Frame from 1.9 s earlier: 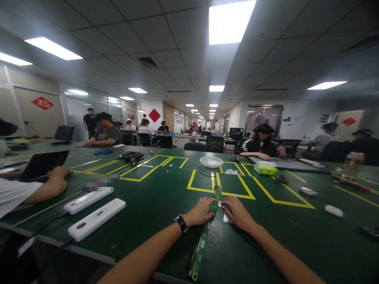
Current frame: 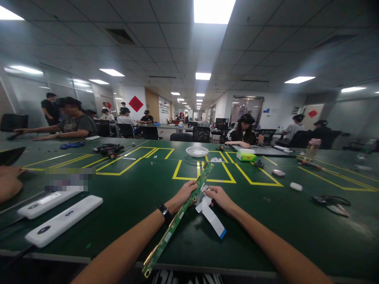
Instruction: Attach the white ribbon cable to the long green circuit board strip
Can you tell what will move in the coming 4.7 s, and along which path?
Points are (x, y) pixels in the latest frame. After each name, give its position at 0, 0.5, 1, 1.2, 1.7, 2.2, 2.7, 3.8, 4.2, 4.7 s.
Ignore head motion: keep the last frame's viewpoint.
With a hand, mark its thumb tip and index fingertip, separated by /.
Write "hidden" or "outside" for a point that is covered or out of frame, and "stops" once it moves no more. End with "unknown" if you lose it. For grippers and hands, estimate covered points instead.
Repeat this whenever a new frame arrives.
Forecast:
long green circuit board strip: (182, 212) (182, 214) (183, 217) (186, 218) (185, 217) (188, 217) (188, 218) (194, 214) (194, 212) (196, 215)
white ribbon cable with blue tip: (210, 216) (211, 216) (218, 214) (219, 213) (218, 210) (218, 211) (218, 211) stops
left hand: (200, 185)/(199, 186) (199, 184)/(200, 186) (202, 190)/(204, 187) (202, 190)/(205, 187) (201, 188)/(205, 186) (203, 191)/(207, 188) (203, 191)/(207, 190) (196, 188)/(196, 185) stops
right hand: (204, 191)/(206, 197) (204, 191)/(206, 197) (205, 191)/(207, 197) (205, 191)/(206, 197) (205, 189)/(206, 195) (205, 190)/(206, 196) (205, 189)/(206, 196) (209, 194)/(208, 194) stops

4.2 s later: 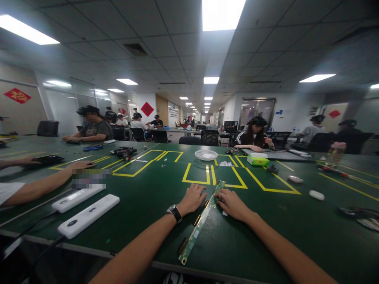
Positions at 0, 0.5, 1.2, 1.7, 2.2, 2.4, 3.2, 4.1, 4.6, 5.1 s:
white ribbon cable with blue tip: (225, 214) (227, 214) (226, 210) (224, 212) (222, 213) (226, 208) (222, 214) (219, 212) (221, 207) (222, 212)
left hand: (207, 194)/(207, 190) (206, 192)/(206, 189) (204, 191)/(205, 187) (201, 188)/(203, 186) (201, 188)/(202, 187) (201, 188)/(202, 186) (201, 189)/(202, 186) stops

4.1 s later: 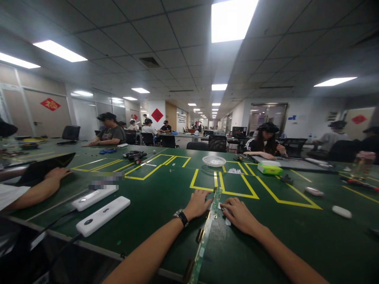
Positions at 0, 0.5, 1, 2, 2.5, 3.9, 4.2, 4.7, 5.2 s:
long green circuit board strip: (208, 228) (211, 221) (214, 228) (209, 224) (215, 225) (202, 227) stops
white ribbon cable with blue tip: (228, 222) (230, 217) (231, 222) (230, 218) (230, 220) (234, 237) (231, 238) stops
left hand: (211, 200)/(211, 194) (209, 197)/(209, 192) (211, 199)/(210, 194) (211, 200)/(211, 195) (211, 199)/(211, 195) (216, 199)/(219, 200) (217, 195)/(217, 198) stops
right hand: (224, 211)/(220, 206) (227, 209)/(223, 203) (225, 211)/(221, 205) (226, 208)/(222, 205) (226, 208)/(223, 206) (223, 202)/(224, 213) (222, 208)/(223, 216) stops

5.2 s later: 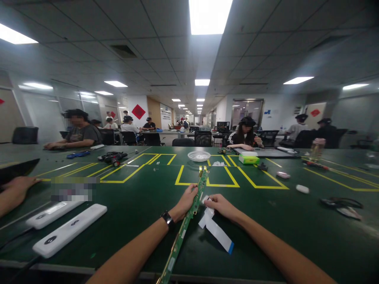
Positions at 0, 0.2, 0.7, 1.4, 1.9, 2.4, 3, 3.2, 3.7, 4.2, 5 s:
long green circuit board strip: (187, 222) (187, 222) (186, 224) (188, 222) (191, 221) (199, 209) (198, 204) (189, 218) (190, 218) (192, 213) (193, 218)
white ribbon cable with blue tip: (215, 228) (213, 229) (217, 229) (220, 227) (221, 225) (226, 209) (223, 207) (217, 213) (217, 214) (219, 211) (219, 210)
left hand: (199, 187)/(200, 189) (199, 188)/(200, 189) (201, 190)/(203, 192) (204, 192)/(206, 194) (204, 193)/(206, 194) (189, 186)/(189, 181) (188, 187)/(190, 182) (189, 188)/(192, 183) (190, 188)/(193, 186) stops
right hand: (203, 202)/(207, 209) (203, 201)/(207, 209) (203, 204)/(206, 210) (204, 202)/(205, 209) (204, 200)/(205, 208) (219, 192)/(219, 193) (216, 195)/(214, 196) (211, 200)/(208, 200) stops

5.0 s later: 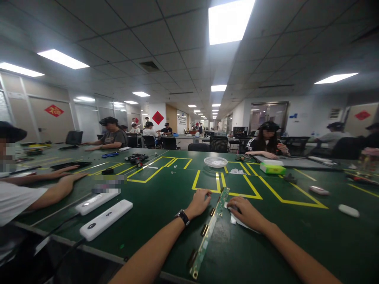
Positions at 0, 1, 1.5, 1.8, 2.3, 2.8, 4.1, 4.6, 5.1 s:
long green circuit board strip: (211, 227) (200, 228) (199, 232) (199, 227) (206, 228) (206, 228) (208, 229) (212, 231) (208, 235)
white ribbon cable with blue tip: (239, 222) (238, 218) (236, 230) (238, 231) (234, 238) (234, 235) (244, 236) (244, 228) (238, 232)
left hand: (210, 198)/(212, 195) (212, 199)/(215, 197) (220, 213)/(224, 203) (215, 208)/(217, 193) (219, 195)/(221, 195) (222, 197)/(223, 196) (224, 204)/(227, 204) (214, 197)/(213, 191) (212, 199)/(211, 188)
right hand: (232, 210)/(227, 209) (233, 207)/(228, 206) (227, 217)/(224, 213) (228, 216)/(228, 213) (224, 205)/(227, 216) (225, 204)/(229, 214) (226, 206)/(229, 214) (233, 204)/(236, 209) (230, 214)/(227, 214)

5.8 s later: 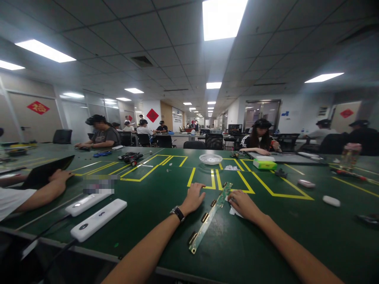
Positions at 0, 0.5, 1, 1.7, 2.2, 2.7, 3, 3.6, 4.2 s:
long green circuit board strip: (212, 214) (211, 208) (207, 217) (206, 227) (205, 230) (196, 222) (201, 220) (198, 226) (199, 226)
white ribbon cable with blue tip: (235, 212) (232, 211) (230, 214) (228, 212) (228, 219) (232, 226) stops
left hand: (204, 193)/(206, 188) (204, 194)/(206, 192) (205, 195)/(208, 193) (208, 198)/(209, 196) (215, 210)/(216, 199) (214, 206)/(216, 197) (213, 194)/(213, 193) (215, 193)/(215, 194) (216, 195)/(216, 195)
right hand: (231, 201)/(228, 202) (229, 202)/(226, 202) (226, 204)/(222, 204) (225, 205)/(221, 205) (224, 207)/(221, 202) (225, 208)/(226, 205) (222, 204)/(223, 206) (220, 202)/(223, 208) (219, 201)/(223, 208)

